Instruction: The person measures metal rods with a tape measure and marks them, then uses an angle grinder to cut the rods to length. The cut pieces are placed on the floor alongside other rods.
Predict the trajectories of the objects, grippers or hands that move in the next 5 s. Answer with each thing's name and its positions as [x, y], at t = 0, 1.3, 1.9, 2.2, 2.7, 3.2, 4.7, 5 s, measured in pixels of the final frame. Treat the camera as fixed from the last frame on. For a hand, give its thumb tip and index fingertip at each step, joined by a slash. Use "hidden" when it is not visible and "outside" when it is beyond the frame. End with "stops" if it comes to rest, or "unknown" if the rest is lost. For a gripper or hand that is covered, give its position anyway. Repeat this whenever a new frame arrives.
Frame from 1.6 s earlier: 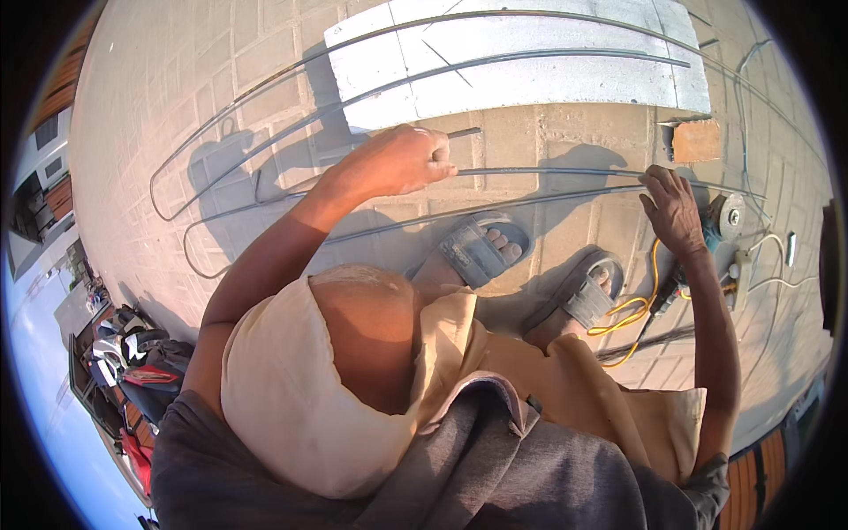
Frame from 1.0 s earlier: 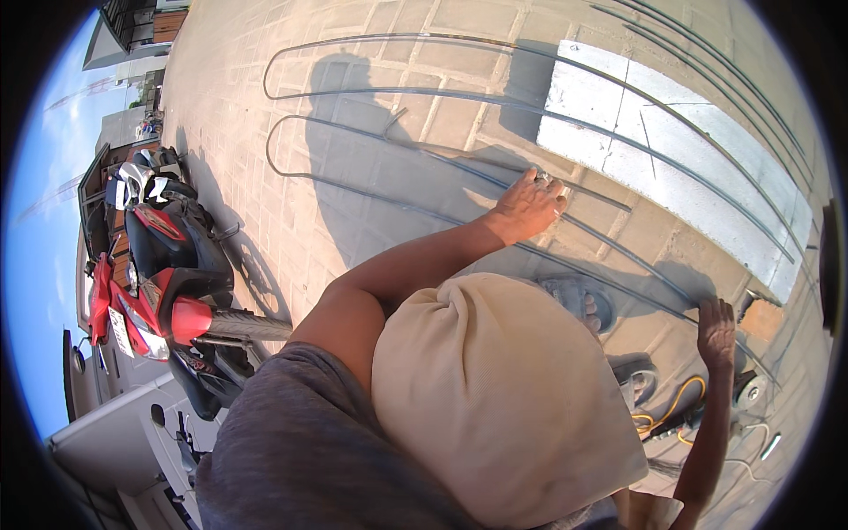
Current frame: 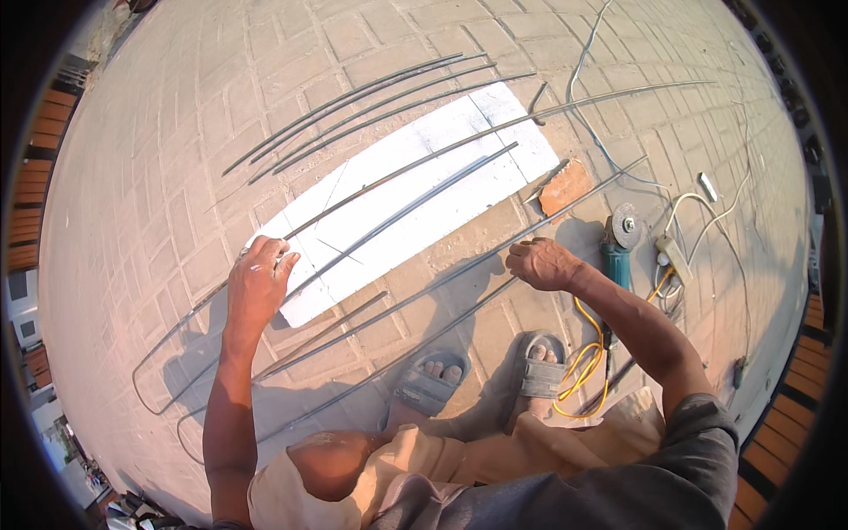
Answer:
long hooked steel rod: [311, 221] [311, 221] [336, 205] [271, 251] [224, 290] [324, 212] [248, 280] [242, 279]
teal angle grinder: [617, 265] [617, 265] [617, 265] [617, 265] [617, 265] [617, 267] [614, 265] [635, 255]
left hand: [295, 259]/[287, 250] [325, 131]/[317, 126] [343, 204]/[336, 202] [258, 259]/[253, 259] [196, 289]/[191, 279] [410, 170]/[393, 159] [270, 253]/[261, 242] [432, 109]/[429, 85]
right hand: [519, 269]/[522, 265] [564, 142]/[560, 124] [565, 104]/[559, 105] [528, 99]/[515, 86] [674, 205]/[673, 184] [596, 292]/[617, 274] [604, 307]/[623, 292] [566, 212]/[571, 196]

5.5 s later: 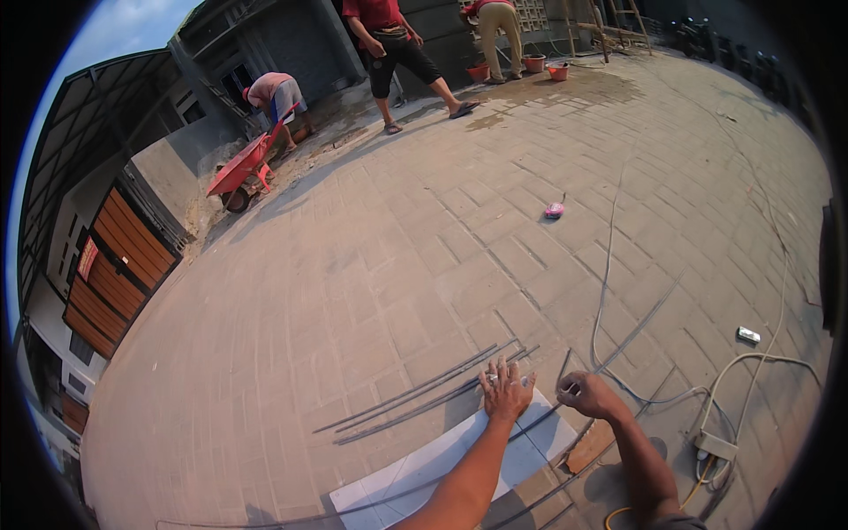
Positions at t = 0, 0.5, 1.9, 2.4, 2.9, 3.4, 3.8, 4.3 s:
blue and pink tape measure: [554, 211] [554, 211] [538, 255] [560, 412] [542, 474] [519, 488] outside [553, 404]
left hand: [532, 372]/[510, 359] [530, 392]/[513, 377] [520, 394]/[504, 381] [483, 362]/[479, 353] [555, 472]/[535, 433] [521, 478]/[498, 463] [445, 497]/[438, 504] [552, 396]/[542, 394]
right hand: [559, 398]/[562, 385] [561, 286]/[561, 271] [532, 270]/[532, 265] [542, 385]/[533, 396] [535, 428]/[532, 436] [548, 441]/[562, 444] [679, 345]/[677, 341] [616, 363]/[609, 373]

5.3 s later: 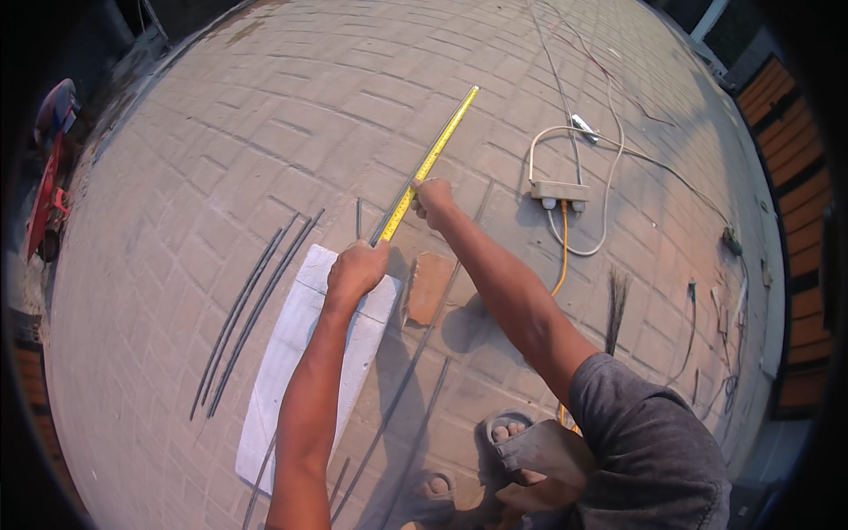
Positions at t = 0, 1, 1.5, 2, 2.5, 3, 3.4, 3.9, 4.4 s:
blue and pink tape measure: [371, 252] [300, 350] [281, 429] [276, 422] [280, 423] [276, 411] stops
left hand: [380, 244]/[367, 262] [305, 343]/[306, 343] [285, 403]/[284, 410] [283, 396]/[284, 410] [284, 397]/[283, 405] [277, 390]/[276, 393] stops
right hand: [411, 179]/[411, 192] [408, 190]/[410, 198] [443, 377]/[447, 371] [533, 386]/[535, 382] [525, 396]/[526, 392] [385, 290]/[387, 287] [362, 268]/[360, 262] stops

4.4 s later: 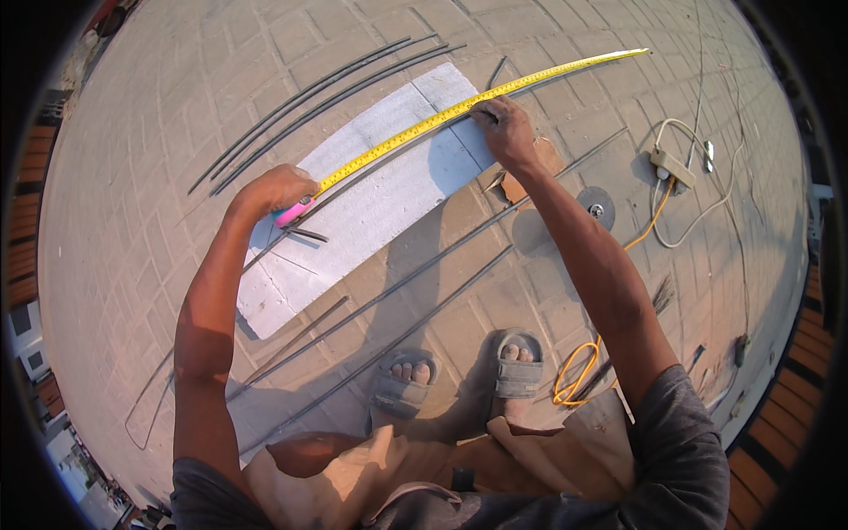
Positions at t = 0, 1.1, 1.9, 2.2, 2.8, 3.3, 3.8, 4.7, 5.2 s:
blue and pink tape measure: [292, 212] [296, 209] [304, 209] [286, 199] [192, 335] [197, 354] [214, 399] [243, 392] [215, 368]
left hand: [318, 189]/[302, 197] [318, 186]/[305, 194] [324, 182]/[317, 189] [305, 166]/[302, 168] [192, 304]/[197, 313] [211, 351]/[205, 362] [234, 370]/[231, 373] [250, 359]/[255, 366] [215, 336]/[215, 346]
right hand: [477, 115]/[475, 108] [479, 124]/[478, 123] [500, 132]/[502, 130] [518, 128]/[511, 118] [501, 49]/[478, 40] [460, 173]/[457, 170] [391, 196]/[391, 197] [360, 247]/[357, 245] [421, 199]/[421, 197]

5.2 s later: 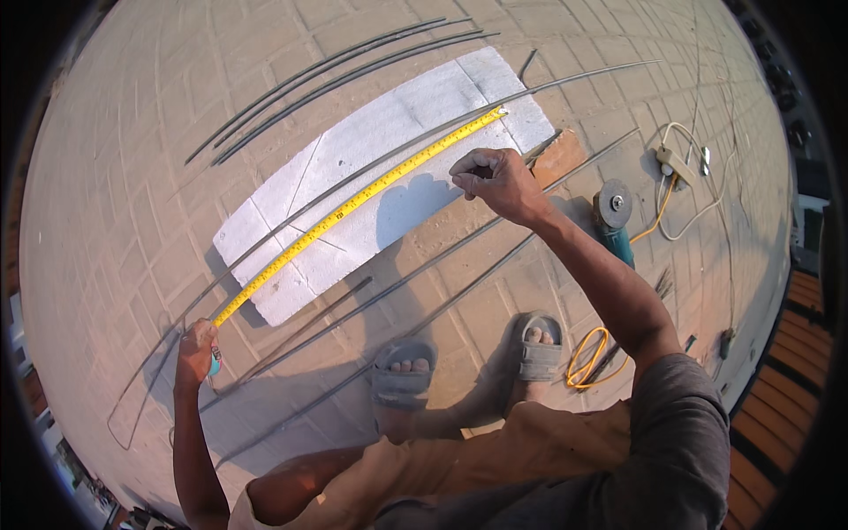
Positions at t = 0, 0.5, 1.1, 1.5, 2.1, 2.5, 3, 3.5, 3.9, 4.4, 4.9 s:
long hooked steel rod: [232, 265] [232, 265] [232, 265] [232, 265] [232, 265] [232, 265] [210, 286] [212, 281] [211, 289] [199, 297] [205, 297]
blue and pink tape measure: [212, 362] [211, 349] [207, 338] [204, 327] [202, 328] [201, 329] [203, 329] [207, 318] [208, 322] [213, 324] [217, 323]
left hand: [211, 325]/[210, 336] [212, 311]/[210, 321] [211, 299]/[210, 306] [213, 287]/[214, 293] [214, 294]/[215, 299] [210, 293]/[207, 289] [213, 301]/[211, 286] [214, 291]/[215, 287] [215, 297]/[216, 292] [212, 299]/[208, 297] [216, 289]/[212, 288]
right hand: [462, 177]/[460, 175] [516, 115]/[516, 107] [521, 111]/[521, 105] [533, 106]/[535, 104] [533, 106]/[539, 105] [533, 105]/[538, 103] [530, 105]/[538, 104] [543, 99]/[549, 98] [239, 206]/[240, 201] [209, 279]/[204, 273] [207, 279]/[193, 277]

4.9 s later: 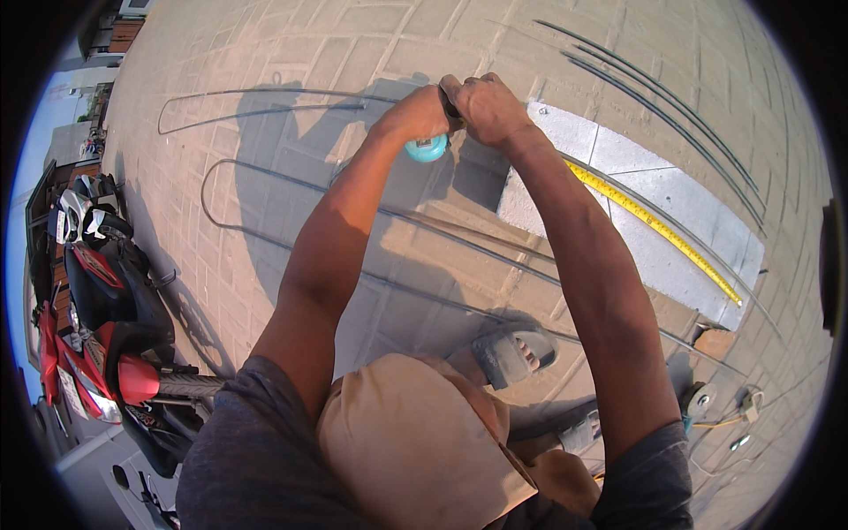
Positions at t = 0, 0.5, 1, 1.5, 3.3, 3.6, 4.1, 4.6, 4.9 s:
long hooked steel rod: [464, 122] [474, 125] [519, 134] [519, 134] [470, 123] [499, 131] [757, 361] [729, 462] [729, 462]
blue and pink tape measure: [427, 146] [428, 154] [444, 285] [500, 277] [490, 286] stops
teal angle grinder: [689, 417] [689, 417] [689, 417] [689, 417] [689, 417] [689, 417] [685, 422] [714, 436] [737, 442]
left hand: [457, 124]/[449, 118] [457, 132]/[448, 115] [486, 271]/[479, 264] [514, 285]/[517, 273] [440, 116]/[441, 110] [438, 117]/[439, 94] [666, 239]/[684, 232] [694, 420]/[681, 385] [746, 376]/[735, 367]
right hand: [467, 110]/[457, 92] [505, 94]/[493, 64] [616, 373]/[617, 364] [618, 322]/[620, 312] [511, 104]/[512, 75] [615, 331]/[620, 323] [656, 424]/[687, 415] [685, 407]/[693, 392] [718, 405]/[723, 364]

